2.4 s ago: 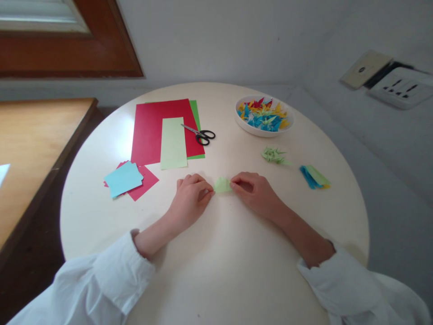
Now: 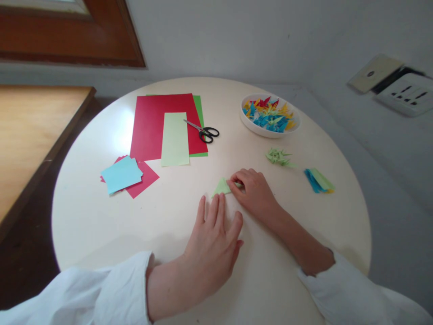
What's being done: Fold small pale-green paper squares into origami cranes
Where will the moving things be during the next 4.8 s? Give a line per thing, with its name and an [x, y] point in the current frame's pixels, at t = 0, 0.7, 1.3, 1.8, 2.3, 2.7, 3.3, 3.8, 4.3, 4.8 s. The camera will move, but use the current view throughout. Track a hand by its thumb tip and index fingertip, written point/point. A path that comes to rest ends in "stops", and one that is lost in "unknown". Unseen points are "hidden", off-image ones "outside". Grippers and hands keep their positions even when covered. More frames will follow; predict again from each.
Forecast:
small pale-green folded origami paper: [222, 188] [222, 188] [223, 184] [225, 185] [231, 185] [226, 184] [222, 186] [227, 185] [230, 188] [225, 190]
left hand: [240, 239]/[237, 214] [239, 236]/[234, 211] [240, 222]/[229, 191] [238, 218]/[229, 191] [236, 216]/[229, 190] [232, 212]/[226, 190] [220, 213]/[217, 195] [221, 205]/[219, 198] [217, 198]/[223, 187] [220, 198]/[222, 198]
right hand: [230, 180]/[231, 187] [230, 180]/[231, 186] [229, 181]/[231, 186] [235, 182]/[235, 179] [254, 186]/[241, 183] [244, 200]/[228, 192] [233, 199]/[224, 193] [230, 187]/[232, 180] [233, 192]/[234, 191] [231, 198]/[226, 195]

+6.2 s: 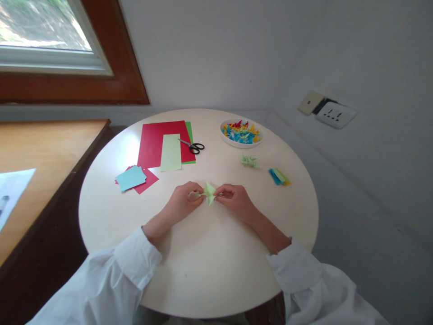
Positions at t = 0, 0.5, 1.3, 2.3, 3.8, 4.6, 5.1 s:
left hand: [200, 197]/[202, 195] [204, 199]/[204, 189] [207, 197]/[209, 195] [207, 193]/[204, 194] [206, 189]/[205, 196] [210, 190]/[208, 196] [210, 191]/[207, 196]
right hand: [214, 198]/[214, 197] [212, 199]/[213, 199] [213, 195]/[218, 190] [212, 191]/[211, 186] [215, 186]/[214, 194] stops

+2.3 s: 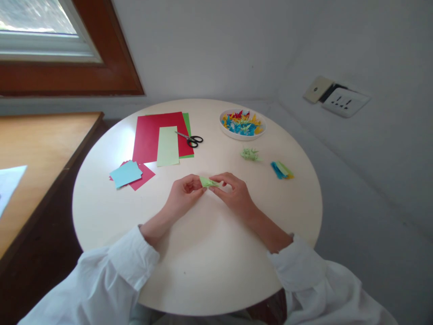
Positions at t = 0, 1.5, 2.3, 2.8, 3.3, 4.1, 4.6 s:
right hand: [211, 186]/[210, 181] [214, 182]/[213, 189] [213, 183]/[213, 189] [213, 184]/[212, 188] [212, 186]/[212, 189] [210, 187]/[211, 190] [209, 182]/[212, 187]

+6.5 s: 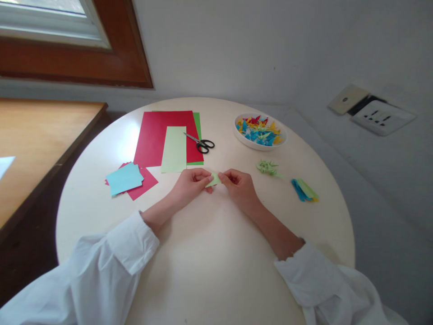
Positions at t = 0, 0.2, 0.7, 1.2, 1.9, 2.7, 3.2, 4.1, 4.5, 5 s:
left hand: [219, 177]/[215, 182] [218, 178]/[214, 182] [219, 182]/[214, 182] [214, 175]/[213, 173] [216, 177]/[215, 173] [215, 177]/[215, 176] [217, 182]/[218, 178] [213, 181]/[214, 181] stops
right hand: [218, 174]/[222, 184] [218, 174]/[221, 184] [218, 175]/[219, 179] [215, 182]/[212, 172] [216, 180]/[213, 173] [218, 181]/[216, 175] [222, 180]/[219, 178] stops

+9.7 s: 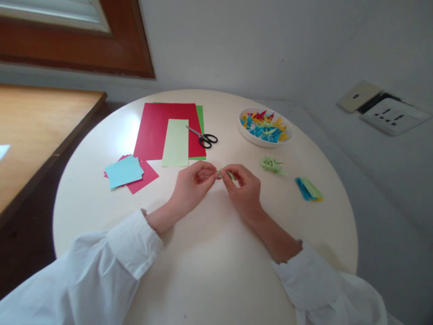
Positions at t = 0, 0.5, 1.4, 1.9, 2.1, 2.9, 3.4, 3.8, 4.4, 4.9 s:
small pale-green folded origami paper: [221, 172] [221, 173] [217, 169] [215, 171] [215, 170] [211, 174] stops

